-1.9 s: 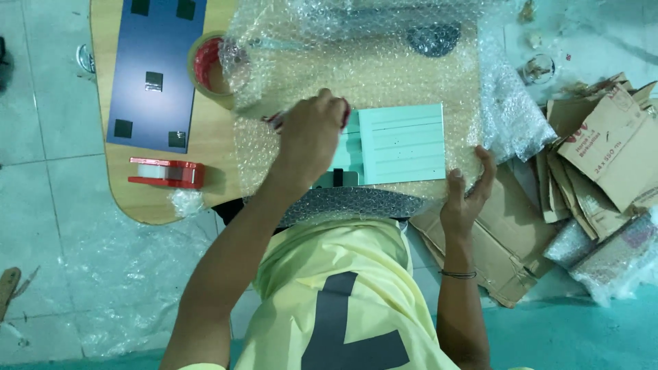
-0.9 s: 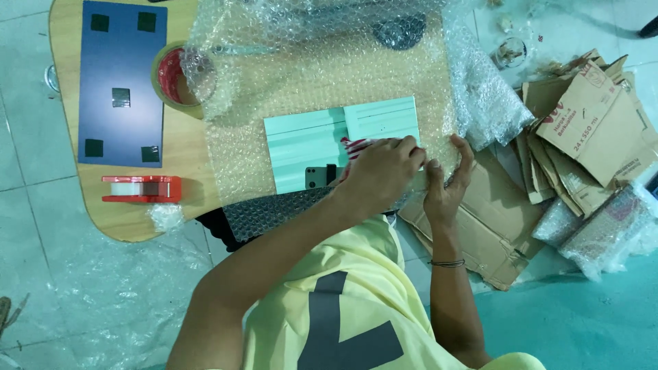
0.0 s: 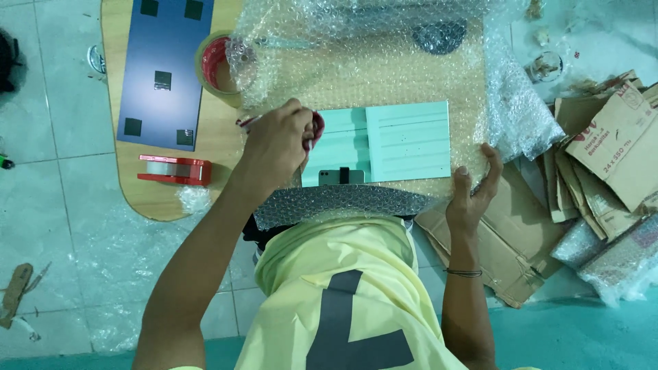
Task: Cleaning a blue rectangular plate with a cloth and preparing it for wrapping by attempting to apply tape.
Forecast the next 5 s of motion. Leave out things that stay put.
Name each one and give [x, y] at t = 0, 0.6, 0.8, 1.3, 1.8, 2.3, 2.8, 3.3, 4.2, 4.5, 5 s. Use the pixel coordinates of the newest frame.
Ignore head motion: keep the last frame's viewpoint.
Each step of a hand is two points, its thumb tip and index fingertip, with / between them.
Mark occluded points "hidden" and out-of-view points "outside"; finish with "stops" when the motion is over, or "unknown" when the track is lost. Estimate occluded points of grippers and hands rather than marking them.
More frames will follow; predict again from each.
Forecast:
red and white striped cloth: [314, 126] [366, 106] [387, 106] [352, 138] [332, 137] [332, 176] [190, 167] [114, 87] [120, 102] stops
left hand: [301, 131]/[307, 132] [414, 107]/[418, 110] [441, 108]/[442, 113] [399, 155]/[406, 151] [322, 147]/[328, 137] [325, 175]/[330, 177] [197, 162]/[195, 152] [97, 74]/[87, 62] [316, 196]/[325, 107] [314, 191]/[327, 112] [308, 191]/[329, 111]
right hand: [462, 167]/[485, 144] [463, 167]/[486, 145] [461, 168]/[486, 144] [460, 166]/[485, 144] [460, 167]/[483, 145] [459, 166]/[483, 145] [462, 166]/[491, 143] [478, 161]/[498, 141] [431, 187]/[425, 100] [436, 182]/[419, 98] [435, 189]/[429, 95]

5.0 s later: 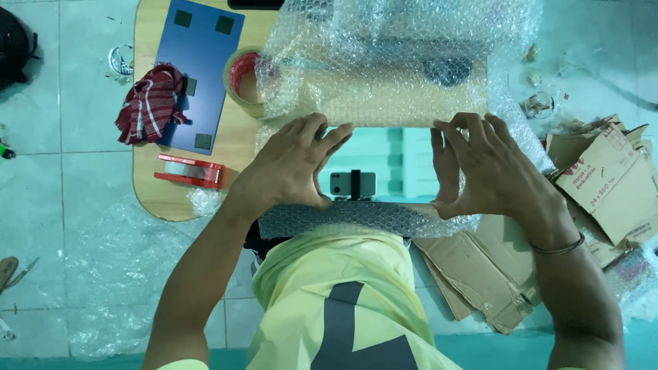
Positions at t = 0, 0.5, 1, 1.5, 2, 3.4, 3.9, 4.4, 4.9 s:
blue-backed rectangular mirror plate: [382, 164] [383, 163] [385, 164] [387, 170] [394, 169] [401, 156] [391, 166] [386, 166] [386, 168]
left hand: [321, 202]/[350, 128] [318, 199]/[351, 124] [324, 200]/[352, 134] [323, 187]/[353, 144] [329, 180]/[357, 157] [332, 209]/[347, 120] [330, 209]/[333, 144] [328, 209]/[339, 142] [331, 209]/[344, 144]
right hand: [441, 208]/[440, 121] [440, 210]/[444, 122] [439, 210]/[443, 124] [449, 192]/[448, 134] [480, 157]/[473, 148] [471, 175]/[488, 158] [455, 216]/[462, 116] [442, 212]/[449, 125] [440, 214]/[446, 132]

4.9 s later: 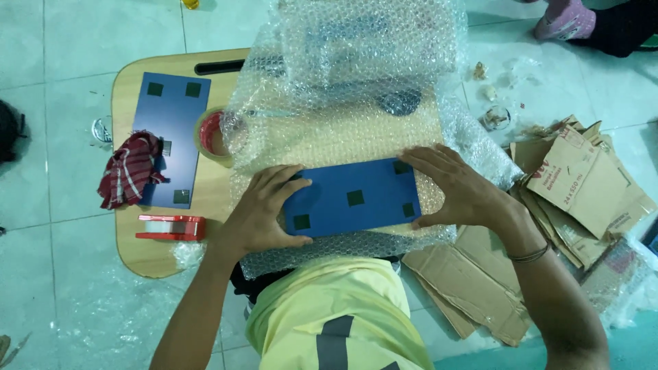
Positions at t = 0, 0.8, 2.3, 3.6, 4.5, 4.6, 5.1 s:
red and white striped cloth: [132, 170] [132, 170] [132, 170] [117, 155] [289, 173] [292, 178] [302, 173]
left hand: [308, 243]/[311, 182] [308, 244]/[310, 181] [330, 281]/[329, 242] [125, 173]/[113, 154] [300, 188]/[315, 175] [300, 197]/[316, 188] [328, 194]/[339, 178]
right hand: [410, 234]/[403, 158] [415, 236]/[407, 164] [398, 244]/[391, 229] [402, 222]/[413, 193] [393, 218]/[410, 184] stops

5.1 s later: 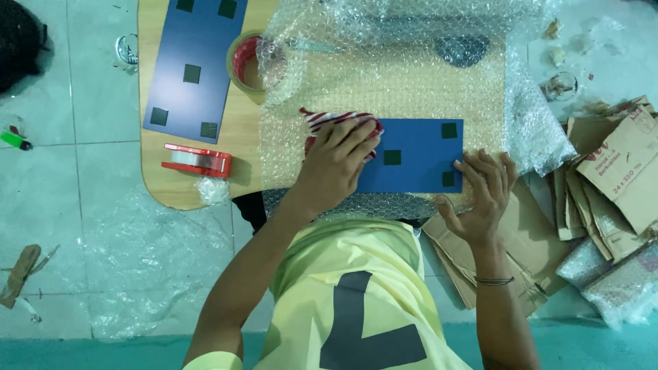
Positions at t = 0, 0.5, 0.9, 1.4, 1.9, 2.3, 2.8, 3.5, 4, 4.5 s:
red and white striped cloth: [341, 126] [394, 125] [402, 157] [358, 153] [371, 128] [402, 150] [364, 161] [306, 144] [302, 157] [339, 175]
left hand: [367, 153]/[382, 138] [410, 162]/[430, 154] [400, 189]/[429, 191] [356, 188]/[386, 188] [388, 164]/[403, 155] [411, 186]/[431, 182] [366, 197]/[392, 192] [322, 172]/[338, 162] [323, 187]/[340, 176] [345, 209]/[370, 200]

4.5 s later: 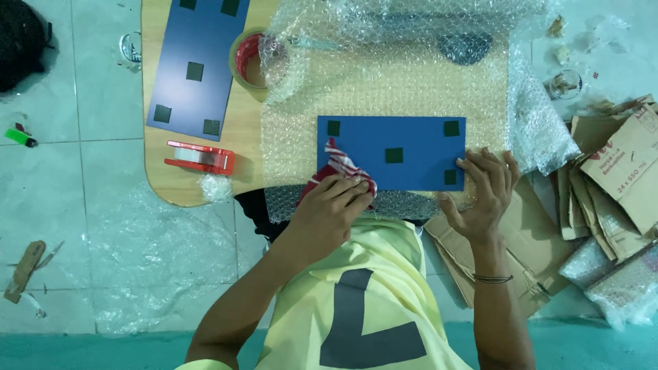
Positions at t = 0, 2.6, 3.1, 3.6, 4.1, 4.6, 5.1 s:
red and white striped cloth: [341, 171] [400, 124] [401, 144] [404, 142] [340, 156] [392, 129] [414, 157]
left hand: [347, 204]/[372, 195] [406, 155]/[432, 149] [404, 176]/[428, 171] [406, 179]/[433, 170] [333, 199]/[364, 183] [398, 154]/[421, 148] [411, 185]/[435, 186]

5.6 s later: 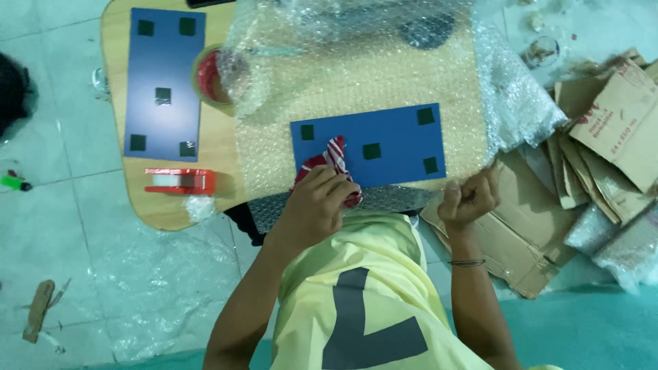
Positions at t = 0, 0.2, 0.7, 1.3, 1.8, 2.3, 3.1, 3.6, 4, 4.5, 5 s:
red and white striped cloth: [329, 166] [334, 187] [297, 131] [309, 123] [296, 118] [378, 115] [390, 127] [340, 160] [307, 141] [351, 110] [376, 148]
left hand: [327, 196]/[359, 188] [324, 188]/[344, 186] [324, 166]/[334, 157] [339, 151]/[353, 139] [322, 130]/[337, 118] [417, 135]/[420, 128] [423, 160]/[426, 153] [355, 193]/[369, 192] [348, 183]/[340, 156] [401, 165]/[386, 122] [396, 183]/[405, 177]

